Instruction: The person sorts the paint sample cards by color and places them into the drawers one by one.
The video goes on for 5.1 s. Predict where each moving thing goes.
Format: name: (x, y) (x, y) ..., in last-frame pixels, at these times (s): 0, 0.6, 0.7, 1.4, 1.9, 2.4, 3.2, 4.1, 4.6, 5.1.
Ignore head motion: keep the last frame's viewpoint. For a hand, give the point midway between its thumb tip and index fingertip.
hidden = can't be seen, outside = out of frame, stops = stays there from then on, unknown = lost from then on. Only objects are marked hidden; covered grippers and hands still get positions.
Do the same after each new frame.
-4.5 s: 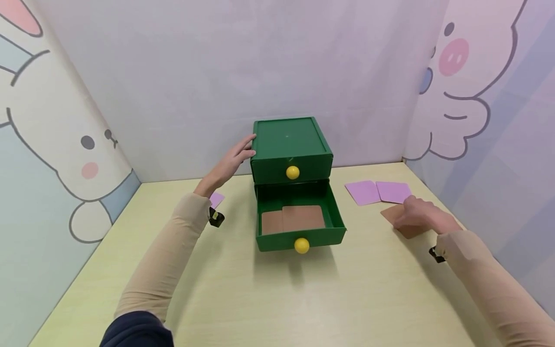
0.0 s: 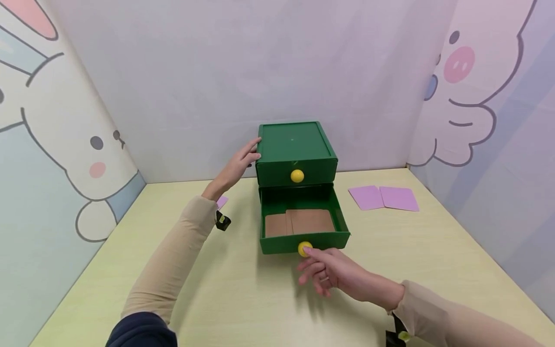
brown paint sample card: (277, 225) (277, 225) (277, 225) (275, 214) (275, 206) hidden hidden hidden hidden hidden
brown paint sample card: (312, 222) (312, 222) (312, 222) (309, 210) (307, 202) hidden hidden hidden hidden hidden
green drawer with yellow knob: (304, 225) (303, 223) (303, 223) (301, 213) (299, 207) (298, 201) (297, 195) stops
right hand: (301, 266) (299, 256) (299, 254) (297, 243) (296, 231) (293, 219) (292, 203) (293, 223) (290, 226) (291, 240)

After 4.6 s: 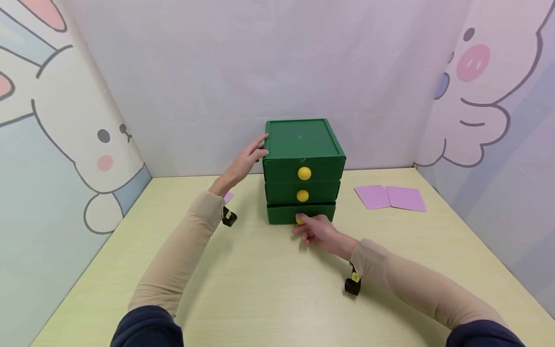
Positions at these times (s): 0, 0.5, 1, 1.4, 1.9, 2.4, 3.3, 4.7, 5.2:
green drawer with yellow knob: (301, 213) (302, 219) (304, 229) (306, 236) stops
purple paint sample card: (405, 199) (405, 199) (405, 199) (405, 199) (405, 199) (405, 199) (401, 195) (347, 218) (323, 223)
right hand: (296, 224) (297, 238) (299, 256) (300, 267) (311, 273) (397, 184) (405, 196) (354, 225) (329, 230)

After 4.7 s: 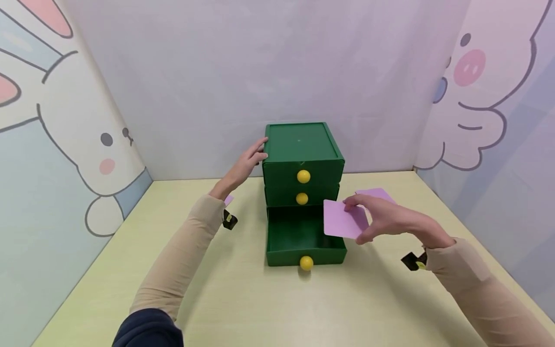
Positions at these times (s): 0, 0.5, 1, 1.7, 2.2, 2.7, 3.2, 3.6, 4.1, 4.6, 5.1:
purple paint sample card: (345, 220) (322, 225) (318, 230) (313, 237) (313, 237) (313, 237) (313, 237) (313, 237) (313, 237) hidden hidden
purple paint sample card: (376, 197) (376, 197) (376, 197) (376, 197) (373, 199) (368, 199) (364, 204) (361, 215) (336, 223) (309, 228) hidden
right hand: (352, 227) (328, 232) (326, 233) (378, 203) (372, 202) (371, 203) (369, 210) (365, 223) (340, 231) (312, 239) unknown

